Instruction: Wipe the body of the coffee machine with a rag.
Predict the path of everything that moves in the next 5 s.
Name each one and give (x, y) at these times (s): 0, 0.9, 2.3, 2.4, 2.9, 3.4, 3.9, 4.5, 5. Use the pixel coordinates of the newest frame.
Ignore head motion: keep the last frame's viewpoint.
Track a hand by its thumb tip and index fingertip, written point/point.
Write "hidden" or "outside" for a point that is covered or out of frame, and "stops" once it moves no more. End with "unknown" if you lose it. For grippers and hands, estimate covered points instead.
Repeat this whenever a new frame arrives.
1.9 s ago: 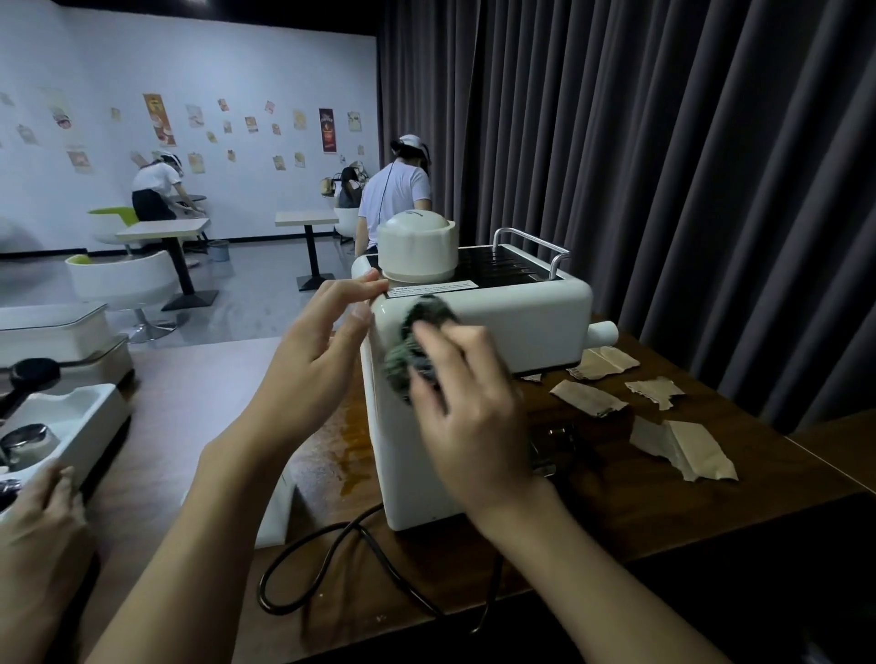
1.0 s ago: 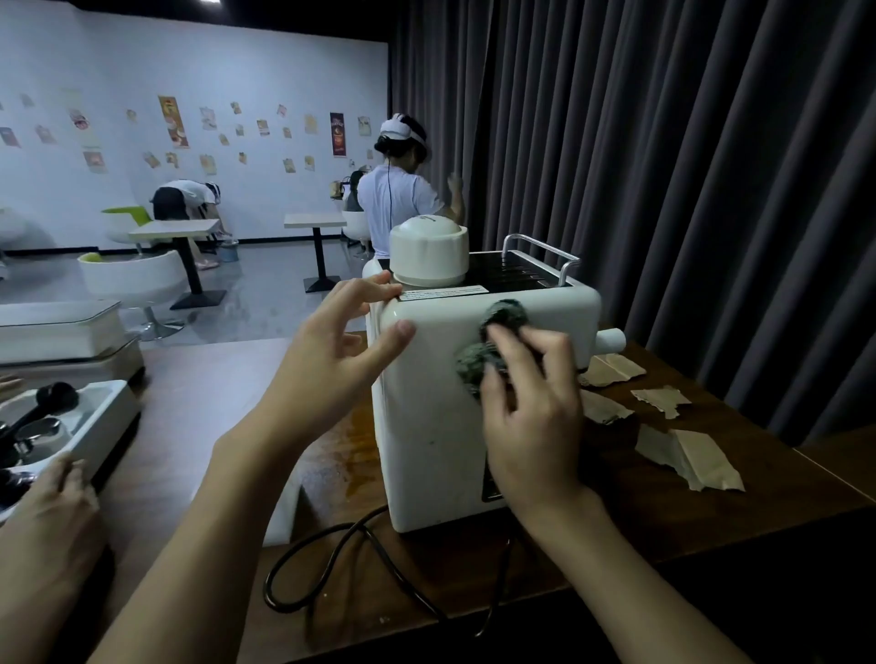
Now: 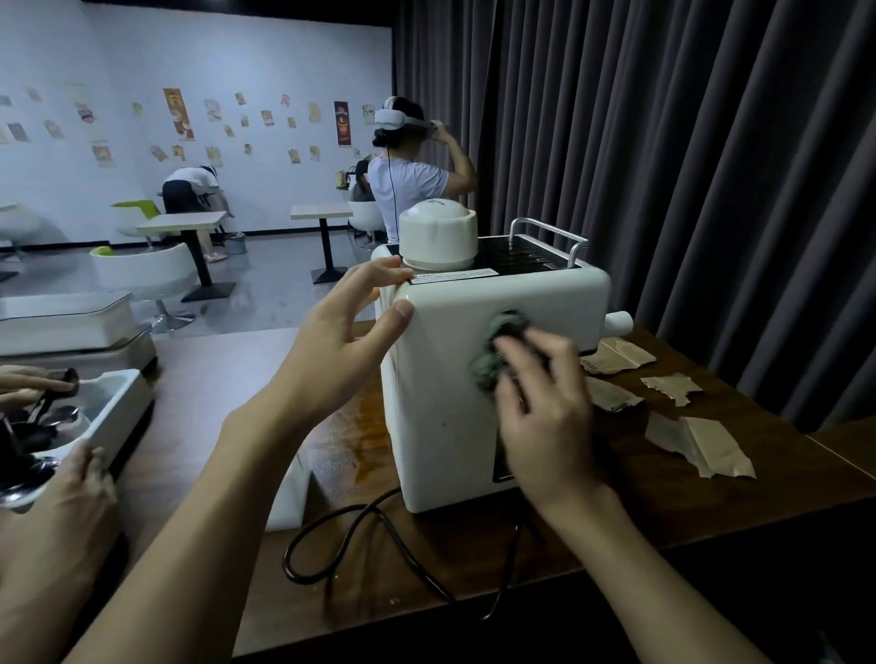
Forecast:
green and black rag: (501, 350) (430, 394) (431, 453) (434, 455) (467, 478) (448, 501) (558, 471) (525, 474) (425, 500)
right hand: (514, 370)/(511, 334) (434, 414)/(434, 379) (428, 457)/(448, 434) (429, 460)/(448, 437) (465, 477)/(481, 466) (457, 493)/(471, 486) (569, 471)/(585, 456) (509, 474)/(541, 462) (415, 503)/(440, 487)

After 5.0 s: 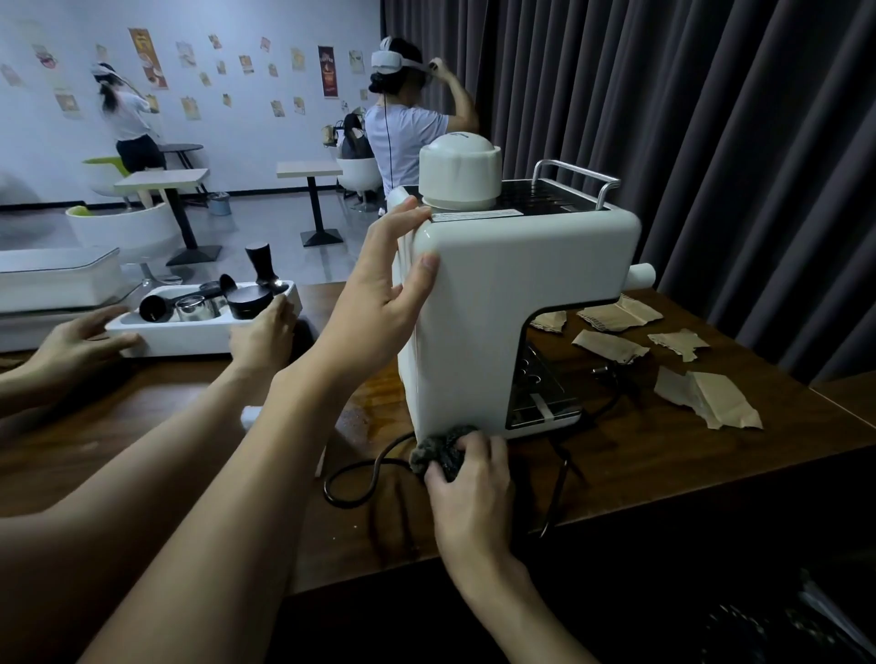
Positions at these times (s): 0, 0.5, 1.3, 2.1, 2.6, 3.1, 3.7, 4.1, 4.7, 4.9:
green and black rag: (441, 453) (451, 438) (479, 409) (497, 375) (503, 353) (448, 327) (515, 274) (488, 263) (621, 263) (533, 294)
left hand: (434, 250)/(433, 211) (434, 250)/(432, 211) (434, 252)/(431, 215) (437, 252)/(435, 211) (436, 252)/(437, 214) (421, 234)/(440, 210) (410, 231)/(440, 210) (405, 229)/(438, 213) (473, 239)/(440, 211) (471, 243)/(439, 214)
right hand: (431, 456)/(456, 441) (439, 448)/(461, 426) (466, 412)/(496, 389) (491, 377)/(518, 352) (500, 351)/(526, 326) (455, 329)/(472, 292) (520, 274)/(544, 236) (489, 257)/(509, 222) (624, 259)/(650, 224) (535, 299)/(543, 257)

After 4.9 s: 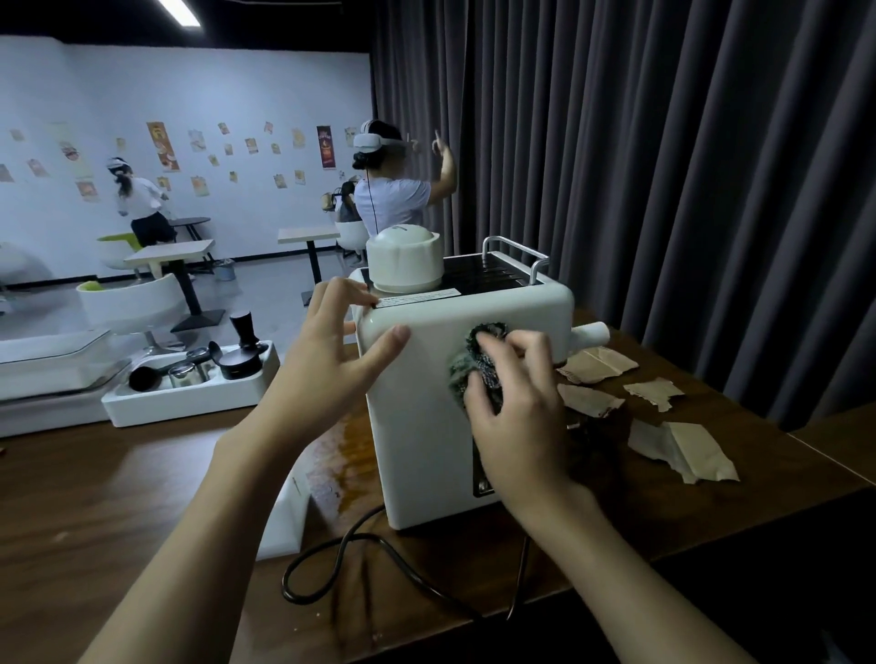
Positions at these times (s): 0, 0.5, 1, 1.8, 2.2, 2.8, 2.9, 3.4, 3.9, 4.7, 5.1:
green and black rag: (478, 367) (496, 276) (499, 283) stops
left hand: (407, 328)/(381, 301) (422, 259)/(396, 209) (419, 267)/(396, 229) (433, 261)/(385, 210) (434, 267)/(374, 201) (434, 273)/(379, 204) (434, 270)/(374, 203) (435, 266)/(378, 206) (429, 270)/(375, 204) (398, 267)/(378, 206) (421, 265)/(388, 218)
right hand: (480, 371)/(483, 333) (488, 272)/(481, 232) (495, 279)/(485, 245) stops

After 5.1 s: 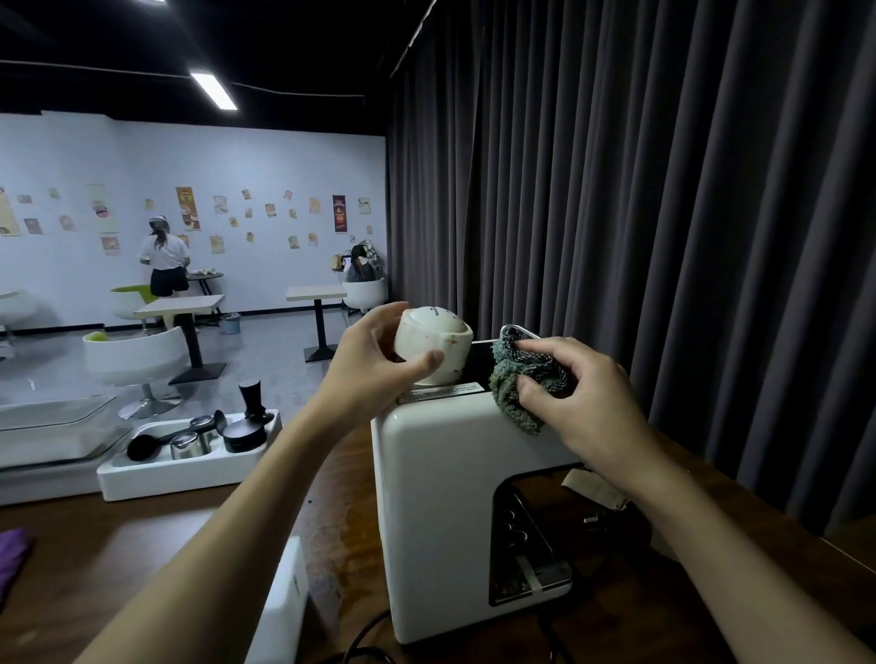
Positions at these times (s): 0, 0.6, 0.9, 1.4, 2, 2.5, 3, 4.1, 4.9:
green and black rag: (524, 378) (529, 377) (612, 389) (837, 566) (792, 579) (763, 575) (791, 577) (791, 574) (776, 566)
round white coffee machine cap: (433, 342) (455, 336) (500, 350) (730, 524) (696, 534) (672, 537) (702, 548) (696, 534) (685, 524)
left hand: (444, 360)/(411, 307) (470, 369)/(437, 309) (528, 386)/(471, 318) (791, 560)/(712, 486) (760, 567)/(671, 510) (704, 560)/(662, 526) (753, 597)/(670, 493) (704, 567)/(661, 508) (702, 530)/(658, 507)
right hand: (517, 378)/(512, 340) (522, 377)/(522, 336) (609, 392)/(612, 341) (817, 552)/(815, 480) (769, 577)/(769, 507) (752, 572)/(741, 509) (775, 576)/(777, 515) (776, 563)/(772, 505) (766, 564)/(773, 508)

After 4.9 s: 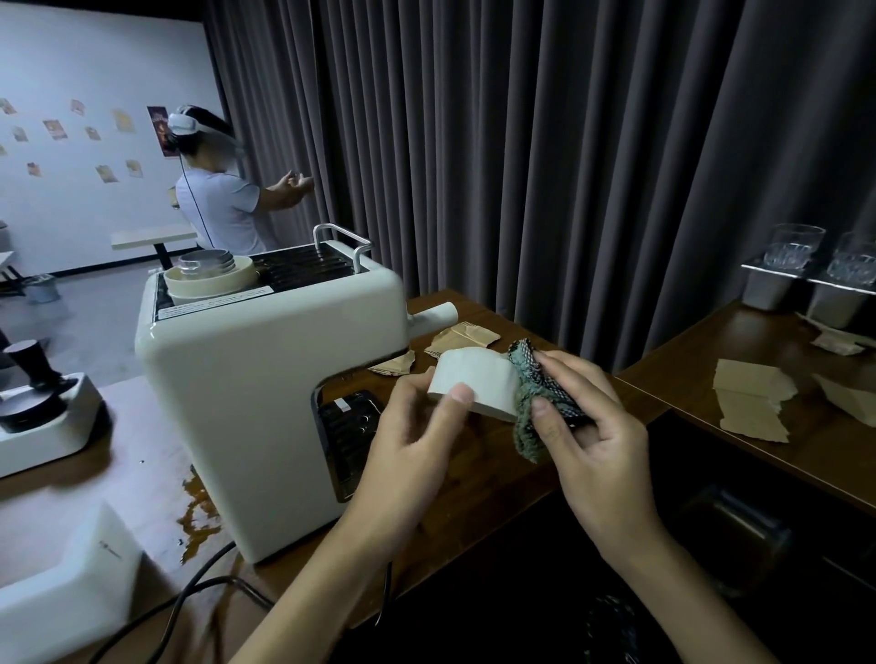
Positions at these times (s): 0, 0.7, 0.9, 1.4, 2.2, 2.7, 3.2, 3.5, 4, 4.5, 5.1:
green and black rag: (539, 397) (542, 405) (529, 401) (519, 396) (506, 401) (512, 401) (523, 413) (521, 416) (515, 416) (511, 428) (499, 400)
round white coffee machine cap: (474, 382) (477, 389) (469, 396) (465, 397) (449, 390) (457, 389) (460, 394) (456, 398) (458, 407) (456, 426) (470, 426)
left hand: (477, 381)/(461, 374) (473, 385)/(465, 371) (498, 424)/(449, 385) (496, 423)/(457, 380) (483, 412)/(442, 387) (466, 394)/(443, 398) (466, 405)/(442, 384) (480, 425)/(449, 374) (462, 430)/(445, 360) (448, 427)/(450, 373) (465, 434)/(460, 378)
right hand: (533, 398)/(536, 350) (541, 404)/(538, 358) (531, 406)/(522, 357) (521, 399)/(514, 347) (501, 417)/(499, 348) (510, 412)/(503, 382) (521, 413)/(512, 372) (519, 414)/(511, 378) (507, 404)/(493, 364) (500, 412)/(484, 376) (503, 370)/(483, 348)

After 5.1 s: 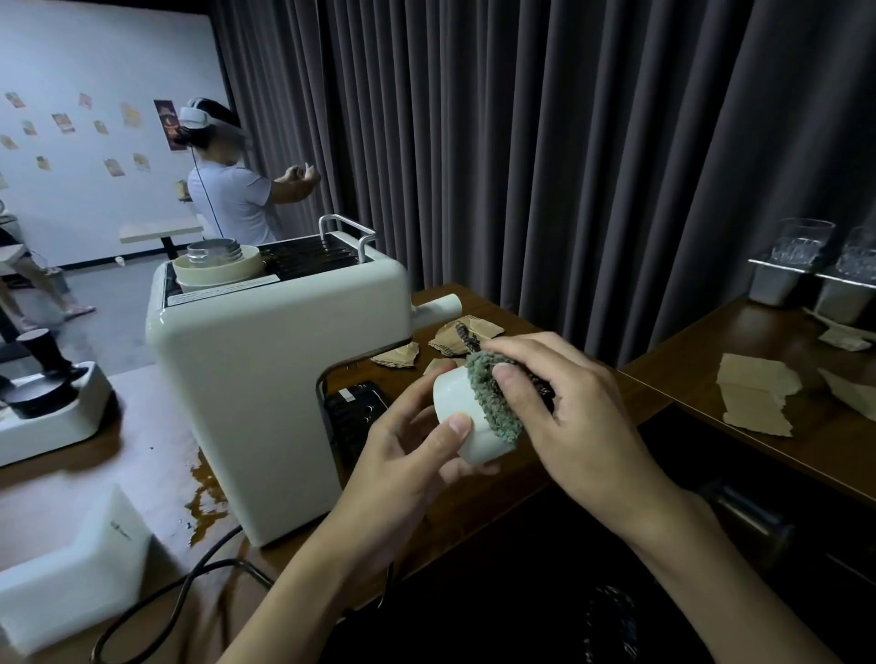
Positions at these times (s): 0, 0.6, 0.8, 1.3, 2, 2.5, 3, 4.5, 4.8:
green and black rag: (501, 387) (511, 388) (509, 364) (503, 361) (455, 350) (424, 343) (387, 312) (301, 243) (302, 244)
round white coffee machine cap: (472, 413) (452, 387) (470, 402) (454, 385) (406, 376) (342, 358) (235, 324) (205, 238) (201, 236)
left hand: (466, 421)/(462, 367) (452, 400)/(443, 350) (470, 408)/(452, 353) (450, 394)/(438, 343) (406, 380)/(385, 336) (341, 387)/(325, 329) (277, 378)/(229, 286) (227, 240)/(141, 179) (229, 243)/(138, 172)
right hand: (505, 357)/(485, 336) (501, 385)/(488, 342) (500, 367)/(489, 339) (490, 356)/(477, 326) (445, 349)/(434, 314) (411, 336)/(399, 304) (370, 317)/(373, 278) (297, 241)/(304, 213) (300, 246)/(304, 215)

